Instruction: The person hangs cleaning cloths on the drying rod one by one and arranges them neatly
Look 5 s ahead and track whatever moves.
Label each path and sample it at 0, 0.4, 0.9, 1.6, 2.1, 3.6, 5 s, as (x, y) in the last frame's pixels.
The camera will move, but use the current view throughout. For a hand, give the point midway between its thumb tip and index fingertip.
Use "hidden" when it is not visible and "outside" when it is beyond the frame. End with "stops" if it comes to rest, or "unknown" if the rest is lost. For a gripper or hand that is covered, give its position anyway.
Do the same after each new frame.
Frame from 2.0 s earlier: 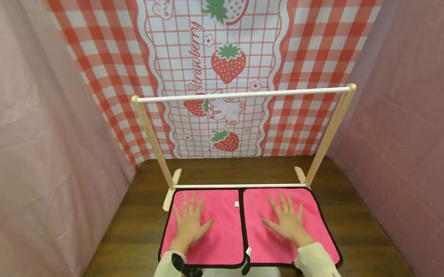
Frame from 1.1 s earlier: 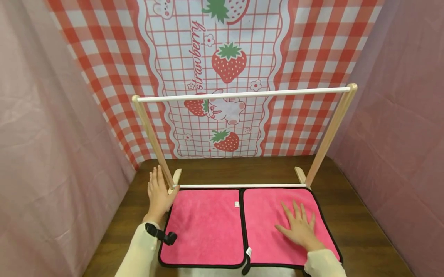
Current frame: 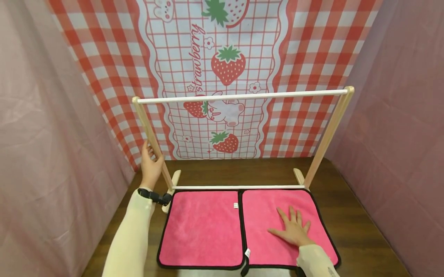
pink cleaning cloth with black trim: (285, 226) (285, 226) (285, 224) (286, 219) (287, 219) (282, 218) (274, 171)
left hand: (160, 147) (158, 143) (155, 134) stops
right hand: (277, 217) (276, 218) (277, 216) (285, 210) (287, 213) (284, 204) (279, 164)

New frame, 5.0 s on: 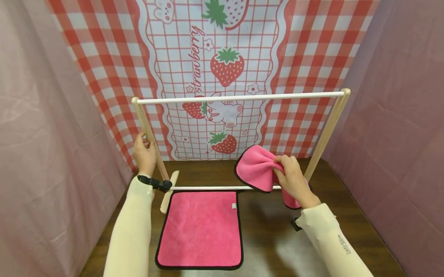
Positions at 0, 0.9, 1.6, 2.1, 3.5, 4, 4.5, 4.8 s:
pink cleaning cloth with black trim: (272, 171) (281, 117) (295, 70) (290, 69) (286, 94) stops
left hand: (154, 138) (154, 138) (154, 137) (154, 137) (206, 129) (262, 117) (272, 100) (274, 99)
right hand: (277, 165) (283, 104) (290, 54) (288, 49) (282, 87) stops

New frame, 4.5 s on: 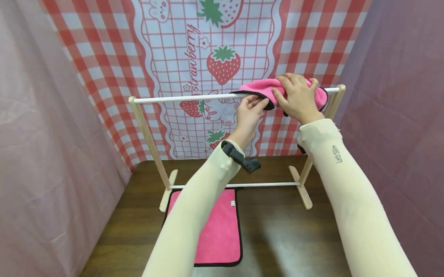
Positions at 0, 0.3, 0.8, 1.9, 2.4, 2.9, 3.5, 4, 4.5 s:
pink cleaning cloth with black trim: (282, 92) (282, 92) (285, 90) (290, 93) (300, 90) (297, 95) (292, 112) (288, 115) (287, 114)
left hand: (268, 98) (270, 96) (269, 97) (264, 98) (244, 84) (234, 82) (235, 93) (235, 100) (235, 104)
right hand: (278, 84) (279, 84) (291, 79) (326, 99) unknown

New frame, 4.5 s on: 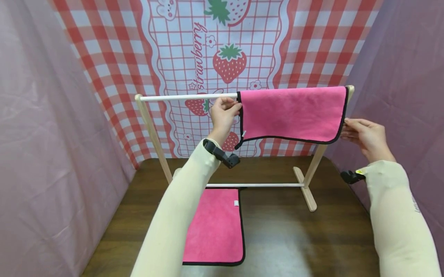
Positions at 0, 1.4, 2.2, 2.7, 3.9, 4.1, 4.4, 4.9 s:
pink cleaning cloth with black trim: (205, 225) (205, 225) (205, 225) (205, 225) (205, 225) (205, 225) (203, 220) (206, 215)
left hand: (241, 103) (228, 162) (189, 181) (163, 171) (159, 135) stops
right hand: (346, 120) (309, 175) (270, 204) (248, 211) (217, 227) (217, 226) (218, 222) (227, 212)

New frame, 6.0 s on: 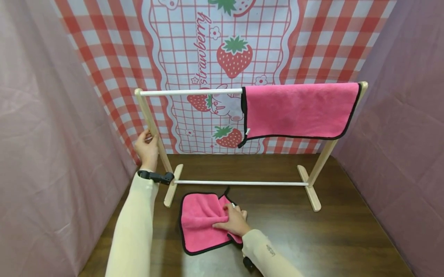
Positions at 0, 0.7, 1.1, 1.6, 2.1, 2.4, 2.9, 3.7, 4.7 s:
pink cleaning cloth with black trim: (210, 220) (213, 216) (215, 205) (212, 184) (213, 162) (211, 147) (207, 122) (205, 90) (205, 94)
right hand: (222, 216) (223, 211) (224, 200) (223, 179) (224, 154) (222, 138) (219, 111) (214, 75) (214, 72)

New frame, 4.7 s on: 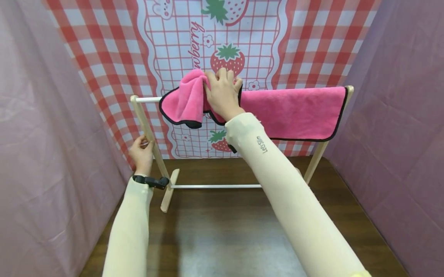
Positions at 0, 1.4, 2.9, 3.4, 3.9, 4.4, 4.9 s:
pink cleaning cloth with black trim: (200, 99) (199, 106) (198, 101) (197, 107) stops
left hand: (155, 138) (175, 138) (162, 83) (153, 75) (152, 82) stops
right hand: (208, 78) (211, 92) (211, 87) (220, 87) (237, 81) (252, 93) (245, 106)

